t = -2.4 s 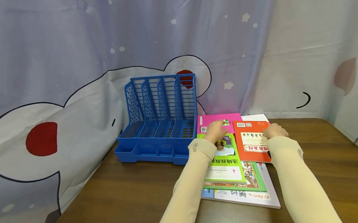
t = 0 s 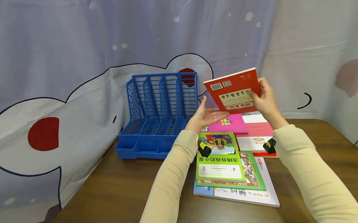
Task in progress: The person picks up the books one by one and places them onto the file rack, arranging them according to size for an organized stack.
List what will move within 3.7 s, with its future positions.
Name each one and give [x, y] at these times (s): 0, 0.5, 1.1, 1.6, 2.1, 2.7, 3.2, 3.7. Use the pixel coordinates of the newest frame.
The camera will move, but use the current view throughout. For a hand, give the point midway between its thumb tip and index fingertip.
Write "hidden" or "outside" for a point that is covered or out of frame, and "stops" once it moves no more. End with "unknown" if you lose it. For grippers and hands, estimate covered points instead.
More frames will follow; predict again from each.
red illustrated book: [235, 93] [226, 92] [230, 90] [222, 81] [224, 90] [218, 98] [219, 101] hidden
left hand: [211, 103] [213, 93] [215, 96] [210, 93] [210, 101] [207, 109] [202, 105] unknown
right hand: [246, 89] [240, 88] [245, 92] [243, 88] [235, 98] [233, 104] [235, 106] unknown

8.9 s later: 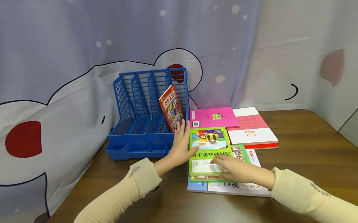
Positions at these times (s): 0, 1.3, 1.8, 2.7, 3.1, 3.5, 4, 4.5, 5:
thick lime-green storybook: [211, 151] [213, 148] [223, 118] [219, 106] [224, 104] [227, 111] [220, 111] [219, 103] [217, 95]
left hand: [191, 131] [201, 139] [212, 116] [221, 115] [222, 113] [217, 114] [207, 112] [200, 103] [197, 96]
right hand: [212, 167] [221, 157] [231, 112] [216, 109] [227, 95] [239, 93] [241, 97] [231, 100] [225, 104]

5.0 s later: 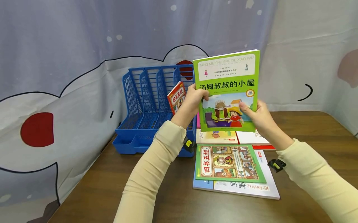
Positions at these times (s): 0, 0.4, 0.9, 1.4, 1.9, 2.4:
left hand: [207, 93] [205, 90] [200, 87] [198, 83] [203, 74] unknown

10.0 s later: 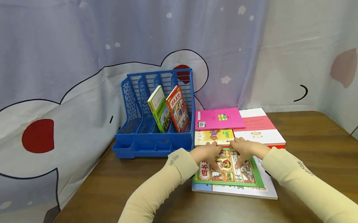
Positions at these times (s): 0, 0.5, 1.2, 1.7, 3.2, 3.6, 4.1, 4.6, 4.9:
thin green illustrated book: [227, 165] [228, 166] [228, 165] [228, 164] [220, 92] [222, 91] [219, 93] [219, 97] [218, 99]
left hand: [219, 158] [218, 158] [217, 156] [222, 145] [198, 95] [204, 99] [203, 102] [202, 104] [200, 96]
right hand: [229, 155] [229, 155] [228, 153] [232, 144] [239, 101] [240, 103] [237, 104] [236, 106] [234, 108]

